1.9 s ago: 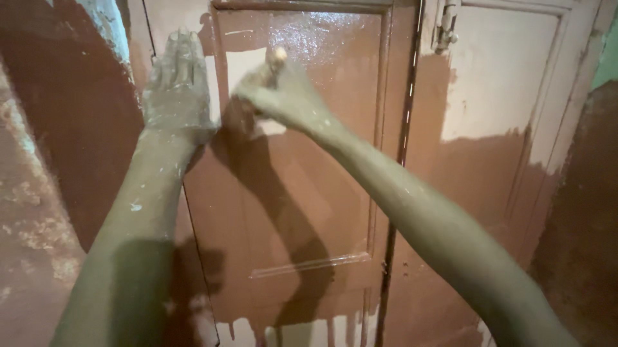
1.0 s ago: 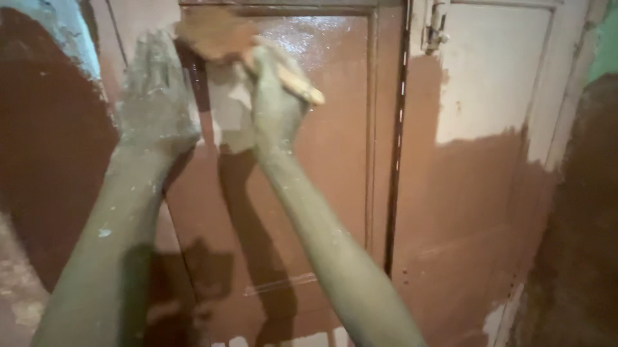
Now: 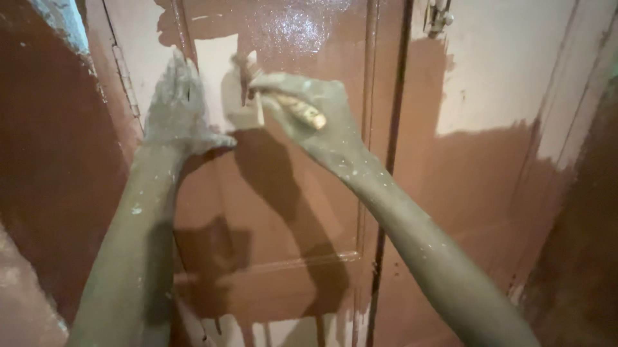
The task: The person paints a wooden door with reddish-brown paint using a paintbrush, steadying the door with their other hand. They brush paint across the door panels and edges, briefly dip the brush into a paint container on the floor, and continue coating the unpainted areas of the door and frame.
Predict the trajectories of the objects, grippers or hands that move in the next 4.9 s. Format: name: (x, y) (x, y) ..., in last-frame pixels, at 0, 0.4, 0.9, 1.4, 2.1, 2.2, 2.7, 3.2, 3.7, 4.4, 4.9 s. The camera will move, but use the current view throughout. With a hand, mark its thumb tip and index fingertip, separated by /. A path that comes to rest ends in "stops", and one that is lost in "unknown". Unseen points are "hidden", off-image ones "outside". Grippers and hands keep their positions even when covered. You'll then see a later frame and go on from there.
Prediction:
wooden-handled paintbrush: (270, 93) (248, 102) (223, 48) (225, 141) (219, 57) (215, 97) (272, 112) (258, 112) (243, 91) (221, 151) (219, 118)
left hand: (233, 146)/(185, 58) (219, 165)/(185, 73) (218, 168)/(188, 79) (212, 176)/(187, 86) (186, 171)/(183, 87) (187, 170)/(185, 86) (214, 183)/(187, 85) (220, 182)/(186, 89) (220, 185)/(187, 90) (196, 181)/(188, 93) (154, 149)/(135, 85)
right hand: (267, 103)/(256, 89) (239, 123)/(228, 109) (225, 56)/(221, 47) (237, 161)/(217, 158) (209, 62)/(208, 66) (215, 108)/(213, 107) (264, 124)/(249, 118) (265, 143)/(247, 141) (246, 103)/(226, 97) (223, 158)/(202, 157) (229, 126)/(211, 121)

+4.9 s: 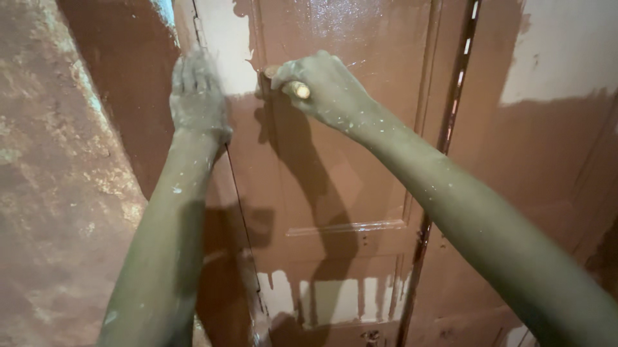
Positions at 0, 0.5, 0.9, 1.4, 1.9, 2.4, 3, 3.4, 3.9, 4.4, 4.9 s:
wooden-handled paintbrush: (286, 83) (262, 104) (233, 98) (223, 69) (231, 62) (230, 74) (240, 34) (247, 30) (233, 95) (223, 97) (215, 73)
left hand: (221, 116)/(207, 55) (206, 112)/(192, 52) (173, 117)/(152, 32) (190, 89)/(173, 14) (201, 116)/(183, 45) (200, 124)/(195, 62) (196, 124)/(193, 59) (193, 135)/(192, 59) (189, 107)/(192, 59) (204, 115)/(191, 53) (206, 91)/(189, 39)
right hand: (295, 91)/(279, 86) (275, 110)/(252, 105) (249, 97)/(218, 93) (223, 82)/(212, 69) (231, 83)/(214, 72) (226, 87)/(210, 84) (228, 57)/(215, 49) (243, 33)/(233, 33) (235, 105)/(215, 104) (229, 89)/(203, 91) (223, 76)/(197, 72)

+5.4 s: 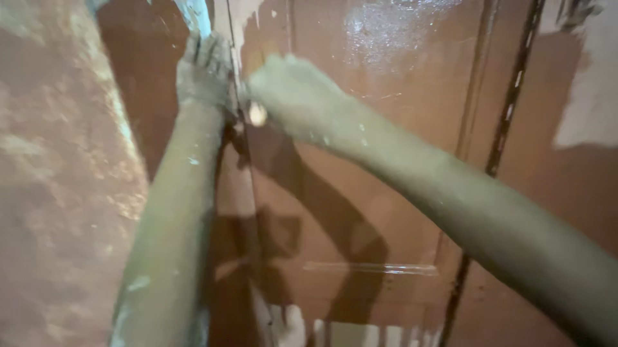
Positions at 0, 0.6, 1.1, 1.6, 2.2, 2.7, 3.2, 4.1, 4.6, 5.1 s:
wooden-handled paintbrush: (254, 106) (247, 15) (262, 168) (263, 58) (280, 99) (294, 59) (300, 135) (293, 93) (298, 106) (306, 70)
left hand: (240, 113)/(227, 47) (243, 111)/(230, 54) (238, 105)/(233, 52) (241, 105)/(233, 47) (237, 112)/(233, 55) (235, 123)/(232, 56) (232, 125)/(233, 53) (233, 121)/(231, 53) (238, 124)/(230, 54) (239, 116)/(232, 53)
right hand: (270, 107)/(258, 105) (249, 39)/(239, 27) (280, 167)/(261, 171) (272, 67)/(248, 60) (258, 107)/(257, 104) (292, 58)/(289, 53) (291, 132)/(283, 122) (301, 86)/(297, 73) (299, 100)/(298, 88) (314, 66)/(314, 53)

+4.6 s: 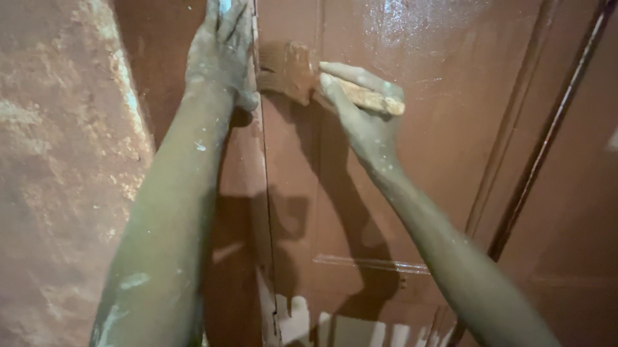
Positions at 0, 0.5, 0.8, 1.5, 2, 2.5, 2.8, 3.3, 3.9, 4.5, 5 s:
wooden-handled paintbrush: (323, 84) (336, 43) (344, 22) (325, 41) (315, 46) (314, 44) (328, 45) (302, 77) outside outside outside
left hand: (252, 103)/(247, 24) (254, 94)/(249, 22) (254, 93)/(248, 24) (253, 89)/(249, 27) (252, 89)/(246, 20) (254, 87)/(245, 18) (256, 94)/(248, 26) (258, 104)/(250, 26) (269, 81)/(253, 4) (257, 68)/outside (260, 74)/outside
right hand: (326, 77)/(325, 63) (345, 38)/(346, 23) (356, 15)/(360, 3) (330, 34)/(329, 21) (320, 53)/(320, 31) (318, 48)/(318, 29) (334, 48)/(336, 31) (300, 101)/(287, 84) outside outside outside

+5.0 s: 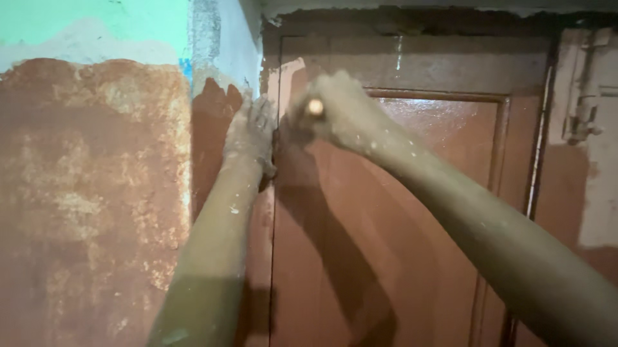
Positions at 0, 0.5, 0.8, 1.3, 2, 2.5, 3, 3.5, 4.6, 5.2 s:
wooden-handled paintbrush: (307, 114) (302, 72) (298, 113) (304, 70) (308, 157) (336, 261) (295, 282) (283, 269) (292, 213) (288, 121)
left hand: (272, 175)/(273, 111) (273, 175)/(269, 113) (273, 176)/(268, 111) (272, 177)/(266, 111) (274, 174)/(273, 114) (280, 303)/(282, 285) (277, 289)/(295, 285) (276, 299)/(270, 287) (263, 215)/(268, 188) (258, 113)/(261, 100)
right hand: (304, 119)/(287, 114) (297, 81)/(282, 73) (303, 118)/(277, 111) (293, 86)/(282, 78) (301, 166)/(297, 155) (347, 283)/(337, 256) (303, 309)/(293, 275) (291, 292)/(282, 289) (299, 239)/(306, 225) (307, 134)/(310, 129)

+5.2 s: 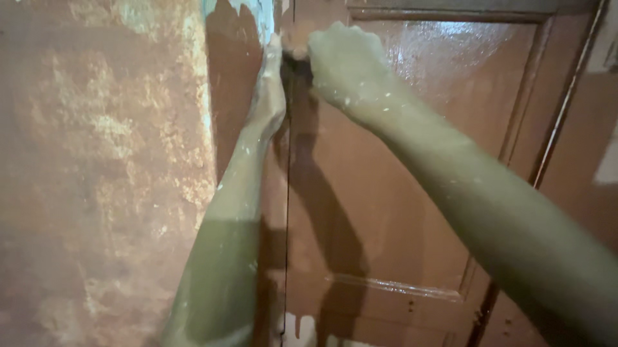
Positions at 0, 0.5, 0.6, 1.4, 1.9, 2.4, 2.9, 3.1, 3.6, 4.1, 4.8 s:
wooden-handled paintbrush: (302, 46) (315, 13) (318, 5) (302, 105) (305, 78) (304, 131) (368, 280) outside outside outside outside
left hand: (271, 37)/(274, 24) (272, 38)/(279, 30) (271, 39)/(285, 28) (273, 87)/(280, 73) (271, 85)/(278, 75) (292, 151)/(285, 134) (339, 297)/(321, 271) outside/(333, 340) outside outside outside
right hand: (322, 61)/(325, 56) (320, 38)/(334, 51) (320, 40)/(331, 52) (320, 111)/(319, 108) (319, 83)/(319, 82) (327, 159)/(329, 143) (375, 332)/(382, 308) outside outside outside outside

